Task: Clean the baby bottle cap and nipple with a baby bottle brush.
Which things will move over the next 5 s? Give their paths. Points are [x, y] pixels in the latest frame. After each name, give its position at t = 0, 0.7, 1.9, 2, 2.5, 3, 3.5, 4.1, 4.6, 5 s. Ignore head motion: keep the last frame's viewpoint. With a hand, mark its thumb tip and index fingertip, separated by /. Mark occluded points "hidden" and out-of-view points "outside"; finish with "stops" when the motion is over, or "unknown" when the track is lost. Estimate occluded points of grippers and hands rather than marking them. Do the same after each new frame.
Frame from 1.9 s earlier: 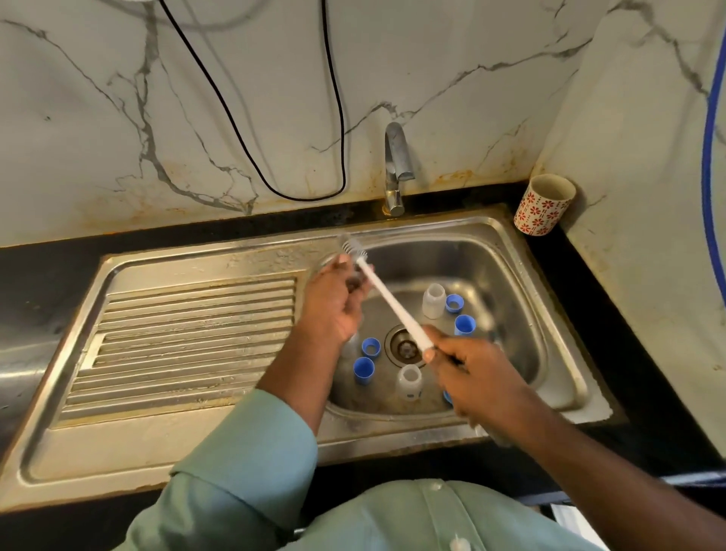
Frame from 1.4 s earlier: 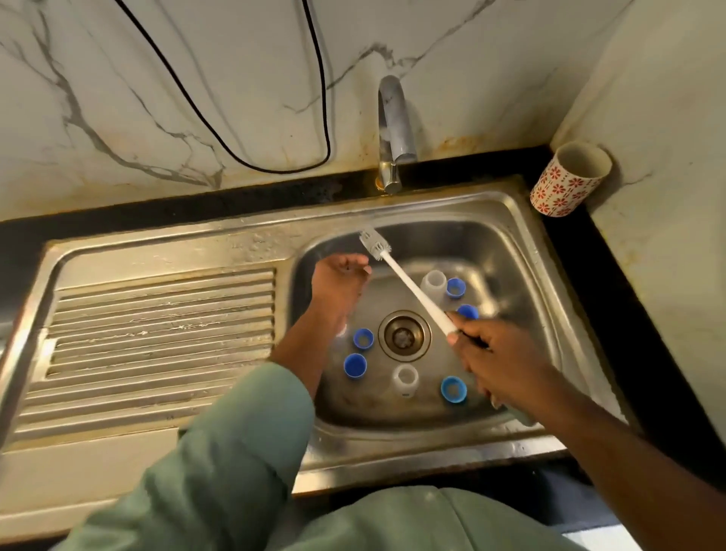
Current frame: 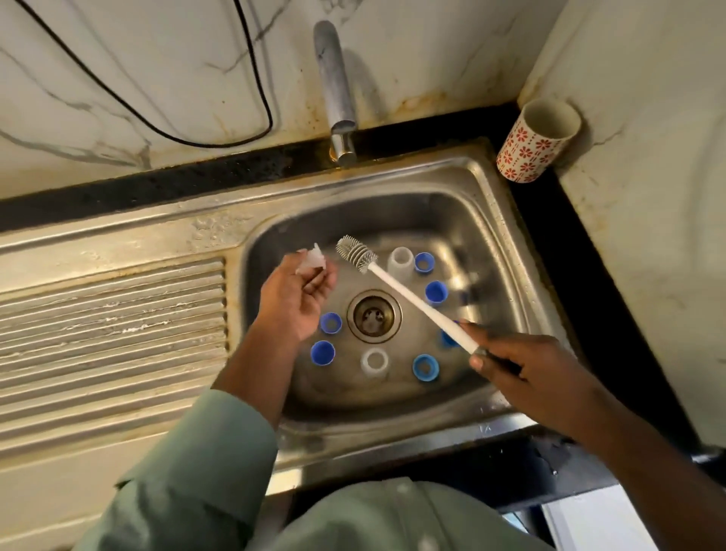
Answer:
white and grey bottle brush: [445, 324] [397, 388] [351, 334] [331, 368] [321, 396] [338, 343] [316, 377] [331, 337] [334, 355] [330, 345]
clear bottle nipple: [311, 260] [256, 280] [168, 289] [160, 291] [136, 289] [138, 290] [121, 266] [136, 255] [135, 259] [127, 259]
left hand: [313, 251]/[319, 255] [245, 267]/[267, 266] [164, 244]/[173, 267] [152, 243]/[157, 268] [128, 235]/[132, 265] [113, 233]/[131, 261] [118, 216]/[128, 245] [135, 206]/[145, 229] [135, 210]/[152, 236] [123, 203]/[144, 229]
right hand: [472, 357]/[455, 319] [431, 407]/[403, 385] [372, 351]/[371, 327] [357, 367]/[348, 387] [337, 417]/[327, 423] [354, 355]/[371, 360] [336, 389]/[340, 415] [357, 349]/[373, 376] [356, 372]/[360, 389] [356, 366]/[354, 357]

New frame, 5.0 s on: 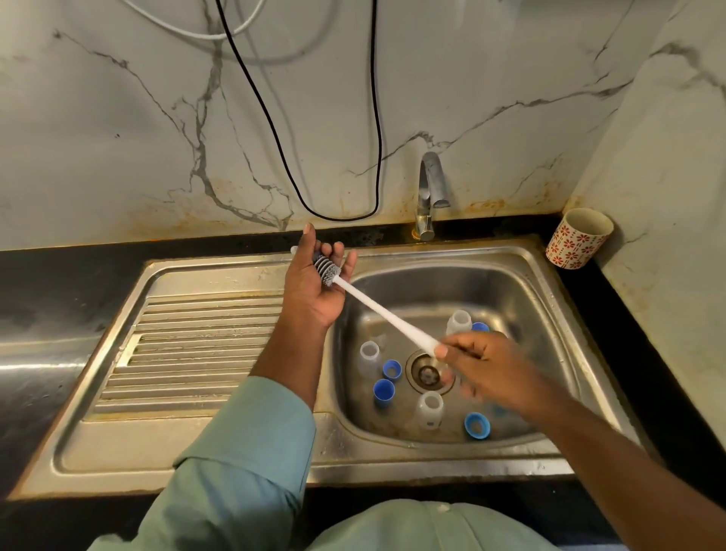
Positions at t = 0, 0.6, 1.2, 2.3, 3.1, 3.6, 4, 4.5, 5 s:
white and grey bottle brush: [417, 336] [435, 315] [423, 344] [437, 320] [445, 343] [438, 336] [432, 345] [422, 337] [405, 334]
clear bottle nipple: [309, 257] [315, 263] [322, 254] [322, 262] [335, 261] [326, 262] [317, 268] [311, 269] [312, 259]
left hand: [317, 226]/[324, 241] [317, 227]/[327, 243] [334, 229]/[335, 241] [313, 231]/[330, 245] [344, 233]/[349, 245] [342, 236]/[347, 247] [303, 236]/[340, 252] [290, 257]/[331, 241] [315, 247]/[336, 237]
right hand: [437, 350]/[432, 352] [450, 342]/[458, 302] [447, 340]/[441, 379] [458, 342]/[458, 327] [461, 347]/[451, 371] [456, 349]/[466, 364] [447, 355]/[450, 367] [438, 352]/[425, 335] [412, 353]/[411, 368]

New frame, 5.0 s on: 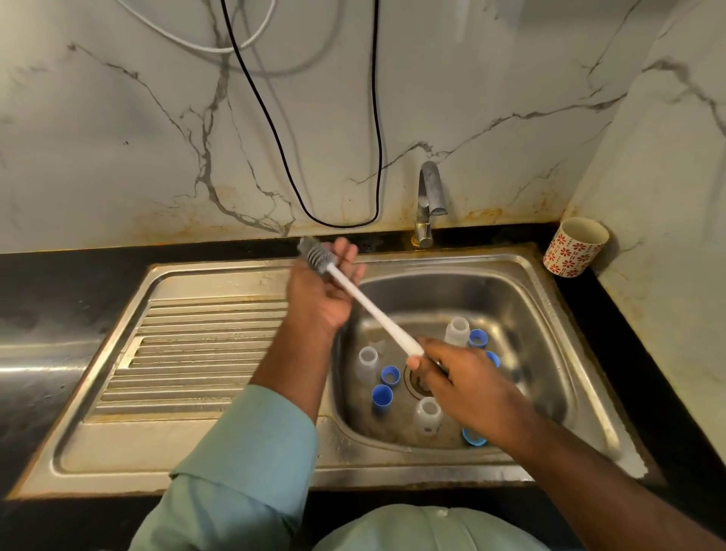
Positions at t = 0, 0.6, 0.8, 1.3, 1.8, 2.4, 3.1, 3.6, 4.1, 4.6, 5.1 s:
white and grey bottle brush: [402, 337] [404, 319] [412, 342] [420, 351] [424, 360] [428, 342] [433, 345] [431, 356] [419, 338] [431, 348] [442, 348]
clear bottle nipple: [312, 264] [341, 259] [325, 265] [330, 263] [328, 263] [354, 271] [361, 275] [340, 274] [357, 280] [353, 277] [362, 278]
left hand: [315, 252]/[336, 242] [343, 245]/[364, 244] [328, 247]/[346, 242] [338, 246]/[355, 242] [336, 253]/[355, 238] [357, 259]/[376, 254] [363, 264]/[382, 260] [349, 258]/[364, 245] [361, 268]/[379, 254] [353, 265]/[380, 261] [358, 267]/[383, 267]
right hand: [408, 356]/[407, 371] [416, 341]/[414, 359] [420, 358]/[414, 372] [427, 370]/[421, 380] [434, 382]/[427, 386] [439, 368]/[442, 388] [444, 370]/[445, 389] [440, 378]/[445, 396] [430, 357]/[428, 375] [442, 369]/[440, 390] [448, 370]/[446, 386]

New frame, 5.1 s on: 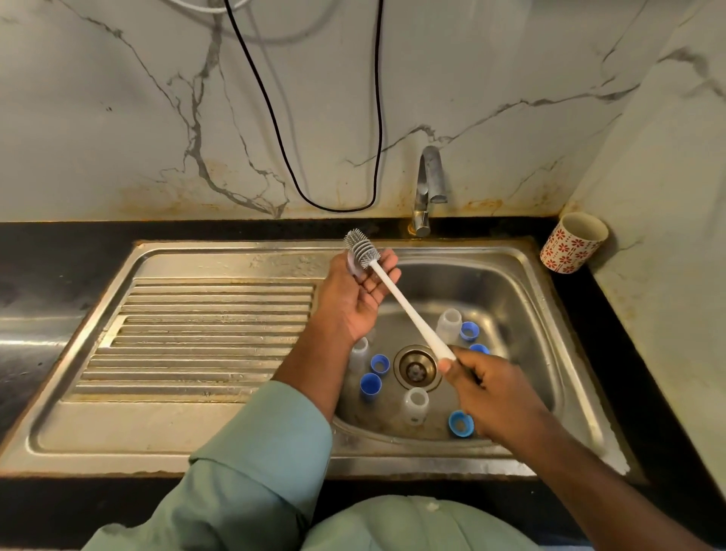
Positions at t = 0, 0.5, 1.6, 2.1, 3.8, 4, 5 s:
white and grey bottle brush: [434, 341] [422, 355] [418, 339] [415, 342] [406, 343] [404, 334] [404, 337]
clear bottle nipple: [356, 265] [333, 267] [327, 247] [318, 249] hidden [339, 246] [351, 256]
left hand: [352, 253]/[378, 255] [332, 258]/[346, 263] [331, 243]/[306, 229] [326, 251]/[306, 232] unknown
right hand: [440, 364]/[437, 380] [438, 379]/[423, 353] [432, 343]/[414, 310] [427, 347]/[407, 321] [415, 360]/[395, 332] [418, 347]/[401, 328] [411, 338]/[396, 326]

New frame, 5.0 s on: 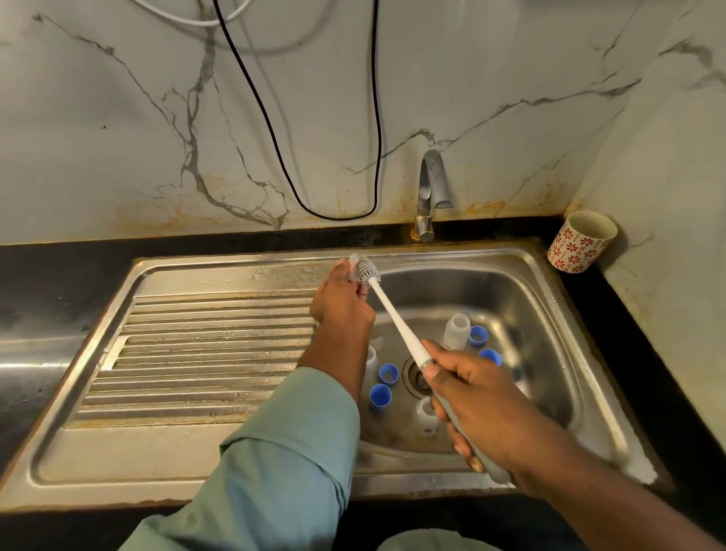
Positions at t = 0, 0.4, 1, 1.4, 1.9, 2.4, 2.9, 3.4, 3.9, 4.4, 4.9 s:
white and grey bottle brush: [417, 351] [415, 340] [437, 367] [452, 357] [447, 357] [458, 336] [458, 341] [459, 340] [450, 348] [457, 352] [462, 347]
clear bottle nipple: [355, 266] [361, 270] [369, 276] [358, 282] [345, 272] [368, 264] [374, 271] [390, 279] [397, 278] [403, 280] [397, 305]
right hand: [425, 352]/[409, 341] [425, 348]/[410, 352] [446, 386]/[428, 363] [461, 374]/[448, 341] [459, 376]/[445, 342] [468, 354]/[456, 326] [469, 354]/[455, 325] [470, 352]/[457, 324] [463, 358]/[452, 331] [471, 362]/[456, 334] [469, 359]/[464, 335]

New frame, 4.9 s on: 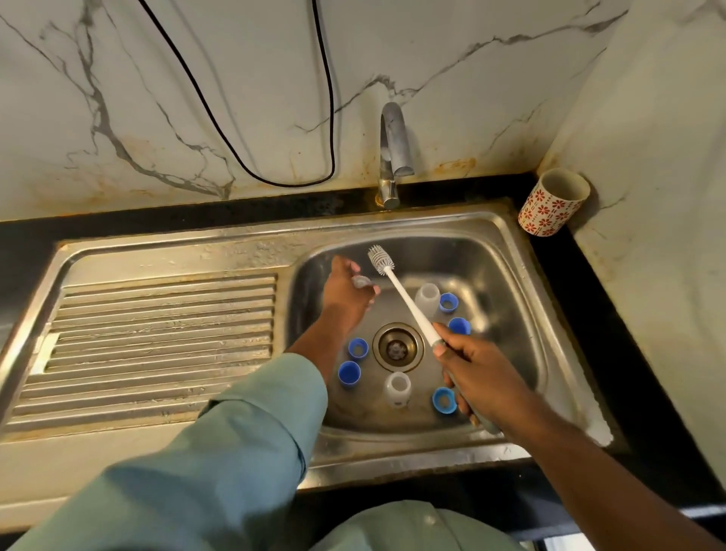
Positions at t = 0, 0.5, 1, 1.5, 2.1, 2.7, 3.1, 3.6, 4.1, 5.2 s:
white and grey bottle brush: [428, 329] [429, 313] [426, 322] [421, 320] [400, 355] [419, 371] [439, 367] [401, 341] [391, 312] [390, 322]
clear bottle nipple: [362, 282] [368, 300] [373, 314] stops
clear bottle nipple: hidden hidden hidden [338, 269] [289, 313] [295, 301] [306, 296] [273, 287] [265, 263] [274, 258]
left hand: [372, 286]/[362, 270] [379, 302]/[386, 292] [361, 307]/[350, 300] [330, 270]/[332, 260] [293, 316]/[305, 306] [302, 283]/[304, 276] [309, 274]/[311, 267] [277, 244]/[293, 262] [262, 221]/[277, 245] [258, 230]/[283, 240]
right hand: [435, 343]/[430, 316] [433, 325]/[431, 307] [433, 334]/[429, 315] [433, 340]/[423, 306] [411, 378]/[397, 342] [440, 399]/[422, 345] [462, 386]/[448, 378] [409, 363]/[418, 347] [397, 325]/[412, 334] [399, 329]/[422, 357]

